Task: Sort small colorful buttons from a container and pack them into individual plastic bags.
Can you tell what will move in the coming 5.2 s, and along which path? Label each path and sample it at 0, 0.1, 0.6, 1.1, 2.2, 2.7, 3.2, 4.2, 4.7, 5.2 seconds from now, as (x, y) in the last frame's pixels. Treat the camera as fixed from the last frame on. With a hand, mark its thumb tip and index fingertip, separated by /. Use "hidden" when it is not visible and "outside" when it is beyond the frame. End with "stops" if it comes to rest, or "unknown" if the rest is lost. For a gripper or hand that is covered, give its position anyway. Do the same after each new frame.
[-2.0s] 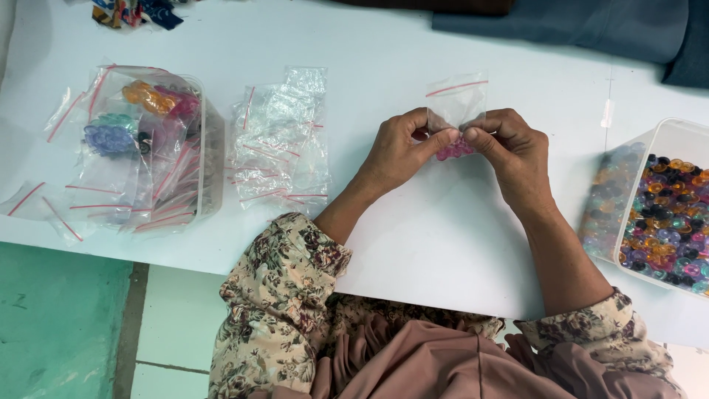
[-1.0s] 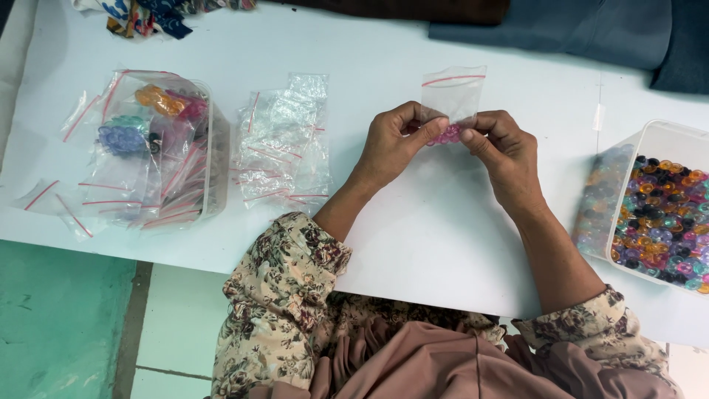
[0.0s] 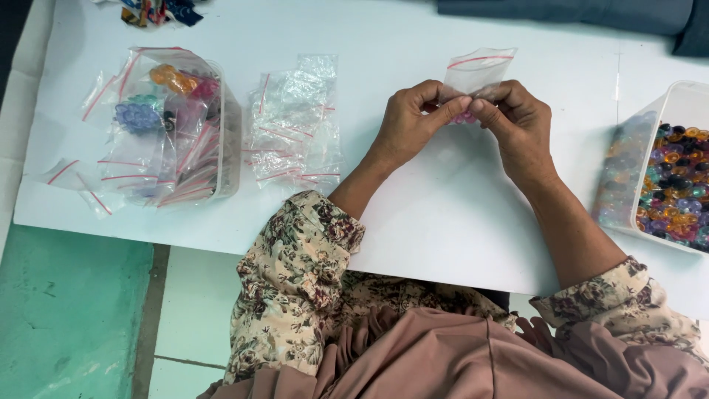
zip bag of pink buttons: (474, 89) (474, 91) (480, 103) (473, 109) (457, 137) (457, 119) (320, 135) (135, 116) stops
left hand: (476, 103)/(467, 112) (473, 104)/(465, 117) (478, 115)/(465, 131) (470, 113)/(460, 126) (463, 120)/(461, 117) (460, 114)/(459, 110) (169, 150)/(146, 125) (330, 136)/(340, 127) (633, 241)/(634, 261) (646, 192)/(656, 206)
right hand: (469, 102)/(473, 104) (479, 99)/(477, 106) (482, 97)/(482, 105) (476, 102)/(475, 109) (470, 123)/(467, 124) (472, 119)/(475, 119) (304, 152)/(309, 155) (475, 161)/(455, 132) outside/(672, 250) (674, 217)/(673, 217)

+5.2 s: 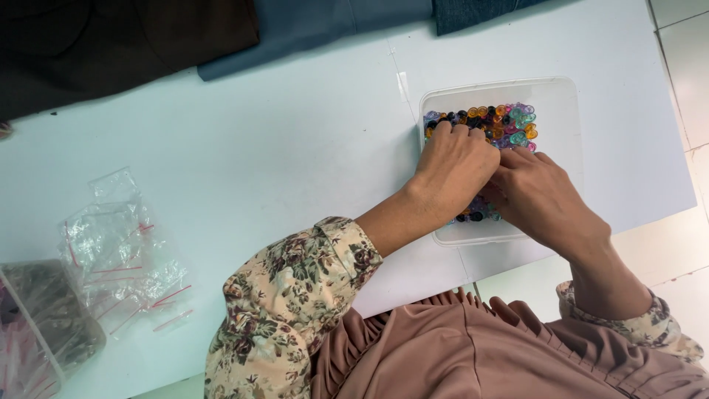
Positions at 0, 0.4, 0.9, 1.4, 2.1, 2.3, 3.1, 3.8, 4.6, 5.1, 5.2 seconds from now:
orange button: hidden hidden hidden (299, 196) (277, 197) stops
orange button: hidden hidden hidden hidden hidden hidden hidden (295, 222) (280, 222) stops
left hand: (465, 162)/(472, 174) (465, 157)/(467, 170) (476, 145)/(477, 157) (263, 190)/(270, 199) (318, 170)/(318, 170) (439, 140)/(448, 158) (485, 126)/(479, 140) (263, 235)/(257, 229) (432, 194)/(440, 201) (476, 146)/(477, 164) (478, 144)/(478, 161)
right hand: (483, 185)/(485, 181) (504, 186)/(498, 181) (505, 172)/(499, 158) (296, 206)/(290, 193) (371, 188)/(360, 174) (488, 144)/(480, 134) (502, 157)/(496, 145) (289, 234)/(284, 228) (486, 175)/(483, 164) (515, 184)/(503, 176) (513, 181)/(504, 176)

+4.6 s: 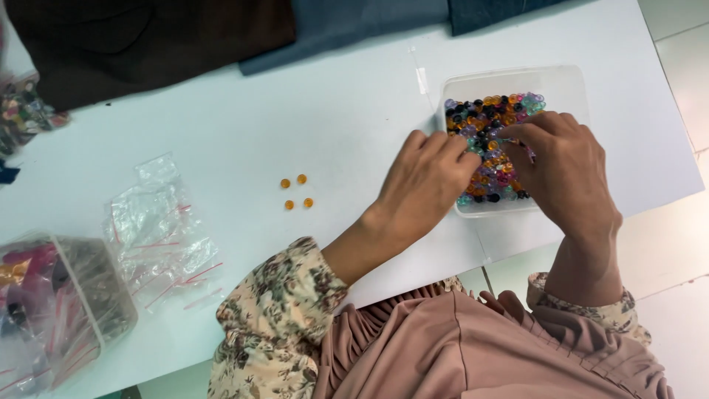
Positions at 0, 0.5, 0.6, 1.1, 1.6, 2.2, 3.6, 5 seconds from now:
orange button: hidden hidden hidden (463, 124) (301, 162) (296, 166) stops
orange button: hidden hidden hidden hidden hidden hidden (322, 213) (295, 231)
orange button: hidden hidden hidden hidden hidden hidden (361, 197) (312, 226)
left hand: (456, 161)/(463, 168) (491, 132)/(492, 148) (493, 129)/(493, 145) (422, 118)/(431, 123) (280, 171)/(275, 166) (418, 152)/(418, 142) (317, 221)/(307, 215) (476, 163)/(478, 181)
right hand: (504, 146)/(502, 135) (530, 164)/(519, 157) (528, 160)/(519, 156) (478, 133)/(470, 123) (307, 161)/(304, 157) (448, 152)/(444, 139) (359, 204)/(356, 193) (515, 169)/(513, 176)

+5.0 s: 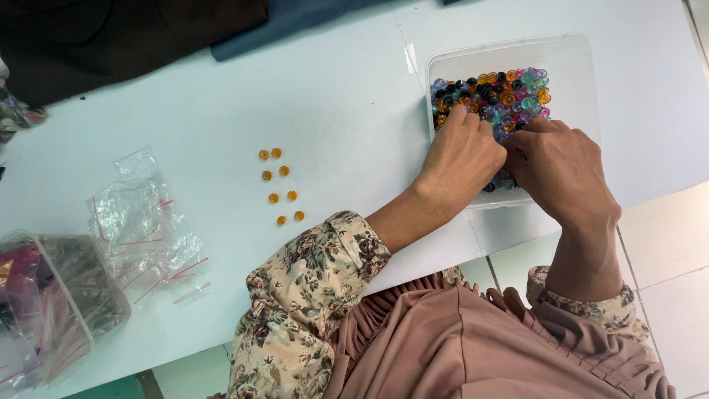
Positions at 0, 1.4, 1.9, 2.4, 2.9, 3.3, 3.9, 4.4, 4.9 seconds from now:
clear zip bag with red seal: (141, 174) (141, 174) (141, 174) (144, 179) (105, 165) (154, 157) (203, 172) (210, 167) (224, 171)
orange button: hidden (258, 153) (249, 165) (249, 165) (249, 165) hidden hidden hidden hidden
left hand: (472, 148)/(473, 167) (242, 151)/(238, 141) (84, 262)/(83, 243) (130, 256)/(128, 242) (147, 231)/(152, 209) (125, 188)/(137, 147) (212, 162)/(203, 177) (202, 157)/(201, 176) (260, 169)/(214, 139)
right hand: (514, 154)/(512, 161) (264, 145)/(261, 135) (154, 202)/(144, 196) (148, 165)/(146, 157) (116, 130)/(121, 134) (196, 149)/(200, 145) (205, 195)/(202, 177) (215, 180)/(219, 170) (221, 165)/(224, 167)

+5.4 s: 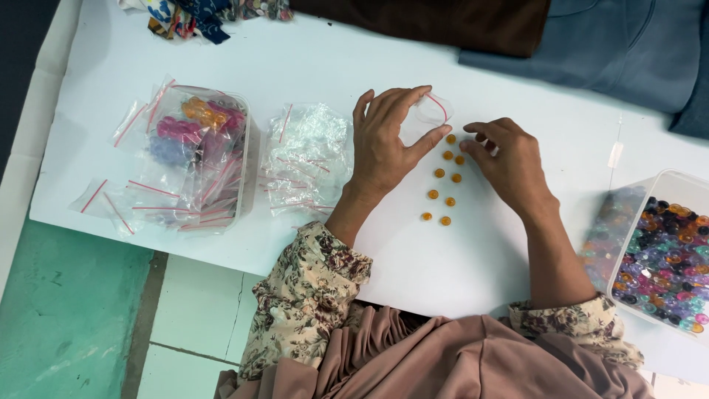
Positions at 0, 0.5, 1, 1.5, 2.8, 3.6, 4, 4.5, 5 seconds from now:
clear zip bag with red seal: (427, 114) (442, 131) (449, 136) (410, 107) (410, 108) (455, 146) (456, 155) (445, 140) (414, 117)
orange button: (439, 173) (439, 173) (439, 173) (439, 173) (439, 173) (461, 161) (475, 152) hidden hidden
orange button: (456, 177) (456, 177) (456, 177) (456, 177) (456, 177) (489, 146) hidden hidden hidden
orange button: (432, 194) (432, 194) (432, 194) (432, 194) (432, 194) (432, 194) (432, 194) (432, 194) (451, 182)
orange button: (450, 202) (450, 202) (450, 202) (450, 202) (450, 202) (450, 202) (450, 202) (450, 202) (468, 179)
orange button: (450, 139) (474, 121) (465, 139) hidden hidden hidden hidden hidden hidden
left hand: (447, 131)/(427, 85) (463, 148)/(447, 101) (474, 156)/(460, 108) (434, 117)/(410, 81) (434, 116)/(411, 79) (475, 162)/(468, 116) (479, 172)/(474, 125) (468, 159)/(458, 107) (436, 128)/(419, 84)
right hand: (470, 144)/(469, 130) (477, 129)/(478, 119) (473, 131)/(474, 116) (456, 159)/(449, 147) (462, 166)/(457, 149) (488, 154)/(483, 138) (476, 159)/(469, 143) (488, 144)/(486, 124) (438, 201)/(430, 206)

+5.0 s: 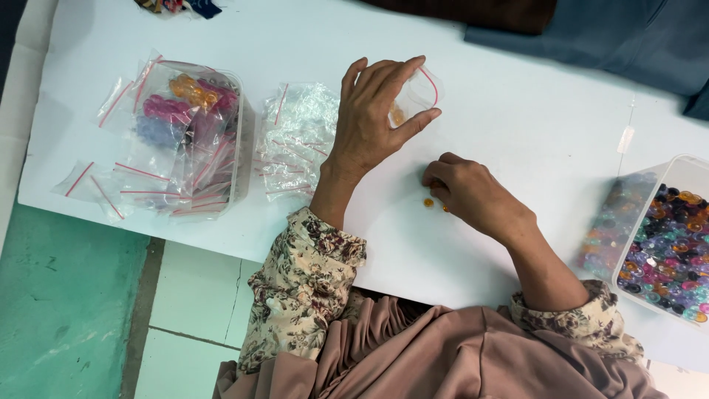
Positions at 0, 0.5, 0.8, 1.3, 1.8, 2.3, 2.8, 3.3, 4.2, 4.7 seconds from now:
clear zip bag with red seal: (415, 98) (455, 133) (459, 135) (420, 93) (439, 113) (471, 150) (471, 149) (442, 128) (480, 105) (483, 101)
orange button: (455, 165) (478, 149) (494, 139) hidden hidden hidden hidden hidden hidden hidden
orange button: (471, 163) (494, 134) hidden hidden hidden hidden hidden hidden hidden hidden
orange button: (429, 202) (429, 202) (429, 202) (429, 202) (440, 216) (500, 156) hidden hidden hidden hidden
orange button: (446, 208) (446, 208) (446, 208) (446, 208) (446, 215) (506, 159) hidden hidden hidden hidden
left hand: (438, 109)/(420, 62) (477, 154)/(472, 100) (479, 156)/(474, 104) (437, 111)/(423, 58) (459, 134)/(451, 72) (492, 175)/(494, 122) (487, 173)/(494, 120) (452, 112)/(480, 101) (464, 120)/(464, 116) (465, 121)/(463, 123)
right hand: (438, 186)/(430, 192) (490, 139)/(485, 125) (484, 143)/(475, 129) (447, 202)/(447, 172) (435, 224)/(427, 216) (497, 164)/(489, 150) (505, 136)/(506, 120) (449, 151)/(453, 121) (478, 118)/(481, 123) (474, 120)/(476, 124)

